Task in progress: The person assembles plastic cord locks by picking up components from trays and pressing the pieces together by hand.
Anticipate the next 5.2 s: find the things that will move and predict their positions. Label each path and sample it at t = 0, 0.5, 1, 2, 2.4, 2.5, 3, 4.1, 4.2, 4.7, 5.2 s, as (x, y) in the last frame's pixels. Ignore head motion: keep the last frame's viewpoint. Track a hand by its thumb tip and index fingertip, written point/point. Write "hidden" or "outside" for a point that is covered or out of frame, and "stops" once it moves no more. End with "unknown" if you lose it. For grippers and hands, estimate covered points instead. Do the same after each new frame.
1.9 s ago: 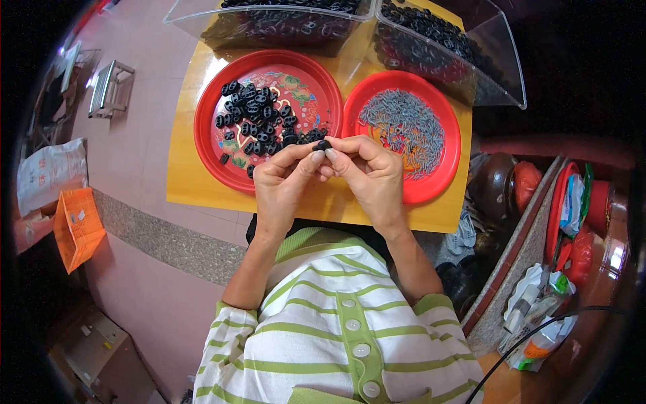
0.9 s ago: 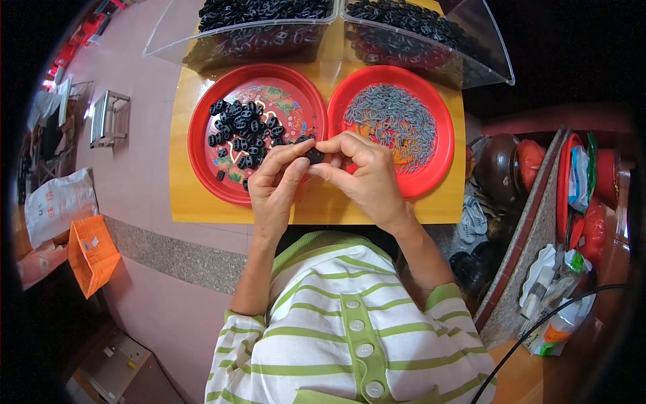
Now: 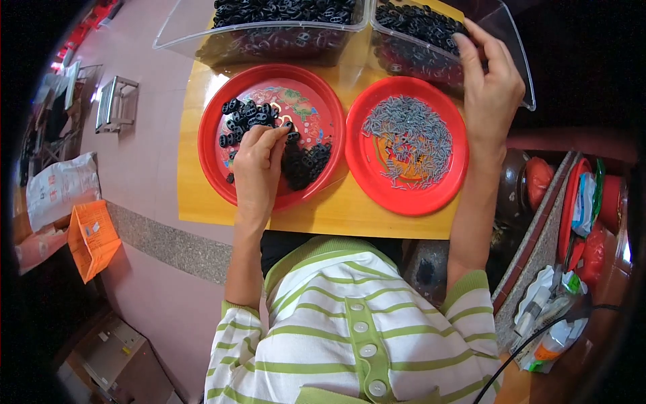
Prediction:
small metal spring: hidden hidden hidden hidden hidden hidden hidden (332, 174) (328, 175) (324, 174) (321, 181)
left hand: (283, 141)/(285, 131) (287, 140)/(288, 129) (288, 150)/(286, 143) (290, 149)/(289, 141) (298, 147)/(292, 140) (298, 146)/(292, 139) (297, 147)/(291, 141) (315, 180)/(319, 166) (314, 180)/(319, 169) (309, 179)/(318, 174) (312, 184)/(319, 180)
right hand: (456, 43)/(463, 27) (378, 156)/(378, 149) (373, 161)/(374, 155) (373, 169)/(378, 165) (364, 174)/(369, 170) (363, 176)/(367, 171) (355, 175)/(360, 171) (344, 176)/(343, 170) (342, 175)/(341, 168) (333, 176)/(331, 171) (330, 183)/(327, 178)

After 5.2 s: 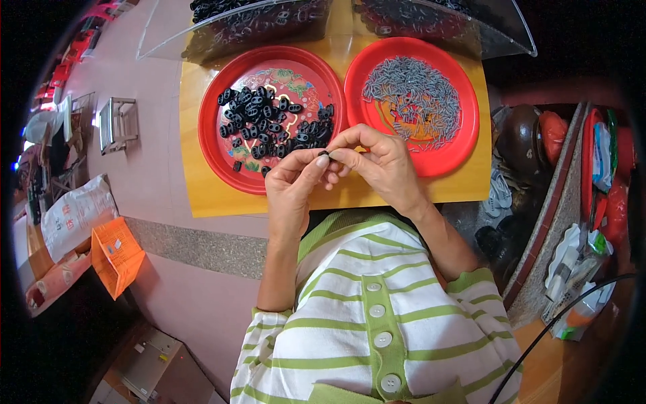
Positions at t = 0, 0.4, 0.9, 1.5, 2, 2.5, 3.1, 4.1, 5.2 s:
small black cord lock plunger: (324, 155) (324, 151) (306, 146) (305, 144) (298, 136) (324, 142) (326, 145) (335, 144) (353, 156)
black oval cord lock body: hidden hidden hidden (297, 112) (320, 128) (347, 133) (345, 140) (340, 140) (356, 155)
left hand: (320, 158)/(328, 153) (318, 155)/(324, 149) (303, 151)/(308, 148) (301, 148)/(305, 144) (293, 140)/(298, 134) (317, 145)/(322, 140) (323, 147)/(327, 145) (332, 148)/(338, 141) (350, 159)/(355, 141)
right hand: (339, 154)/(335, 149) (339, 149)/(335, 143) (323, 137)/(319, 135) (304, 112)/(302, 104) (328, 131)/(320, 122) (355, 137)/(347, 122) (355, 146)/(345, 128) (353, 146)/(340, 134) (360, 166)/(365, 155)

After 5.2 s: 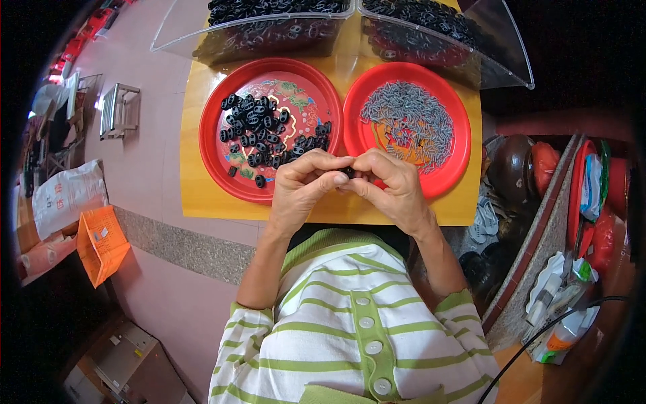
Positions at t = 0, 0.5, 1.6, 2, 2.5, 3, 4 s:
small black cord lock plunger: (344, 173) (400, 59) hidden hidden hidden hidden hidden
black oval cord lock body: (347, 173) (402, 59) hidden hidden hidden hidden hidden
small black cord lock plunger: hidden hidden (318, 151) (321, 164) (325, 167) (325, 166) (298, 153)
small metal spring: hidden hidden hidden hidden (342, 157) (330, 162) hidden
left hand: (341, 176)/(347, 159) (319, 135)/(324, 114) (315, 156)/(317, 144) (312, 167)/(318, 152) (320, 171)/(326, 161) (317, 170)/(327, 162) (296, 158)/(300, 152)
right hand: (350, 183)/(355, 173) (406, 75)/(407, 56) (365, 122)/(370, 118) (375, 130)/(380, 125) (354, 161)/(349, 153) (341, 163)/(334, 154) (311, 129)/(306, 123)

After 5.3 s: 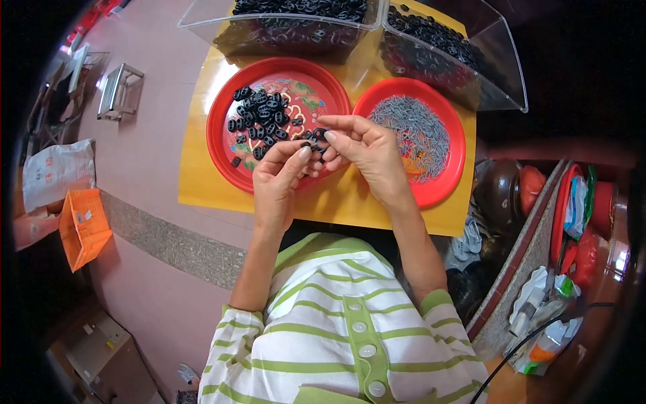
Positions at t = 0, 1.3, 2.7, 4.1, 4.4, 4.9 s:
small black cord lock plunger: (307, 145) (318, 152) (329, 152) (329, 152) (332, 159) (340, 152)
black oval cord lock body: (321, 133) (331, 143) (333, 149) (332, 153) (335, 161) (343, 152)
left hand: (302, 151)/(306, 144) (315, 157)/(317, 152) (325, 158)/(330, 154) (322, 158)/(326, 154) (323, 165)/(326, 147) (326, 156)/(331, 141)
right hand: (333, 133)/(324, 127) (343, 149)/(338, 139) (345, 155)/(340, 149) (338, 167)/(342, 149) (341, 173)/(344, 154) (349, 162)/(352, 146)

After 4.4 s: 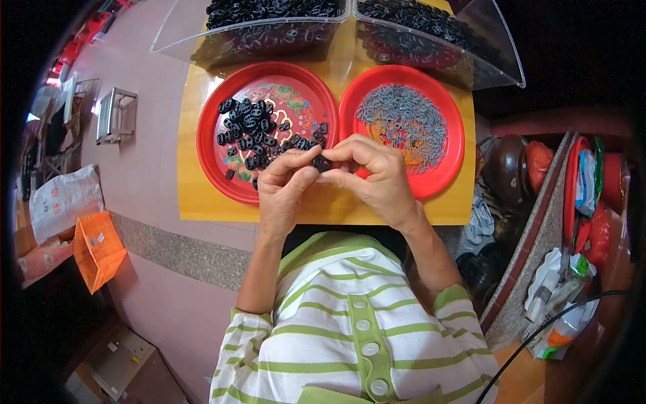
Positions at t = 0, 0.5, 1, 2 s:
small black cord lock plunger: (319, 163) (326, 154) (456, 40) hidden
black oval cord lock body: (322, 164) (329, 154) (458, 41) hidden
left hand: (311, 169)/(311, 151) (312, 160)/(316, 144) (284, 130)/(281, 120) (330, 176)/(328, 170)
right hand: (329, 175)/(330, 156) (336, 164)/(336, 147) (442, 43)/(446, 32) (384, 159)/(390, 155)

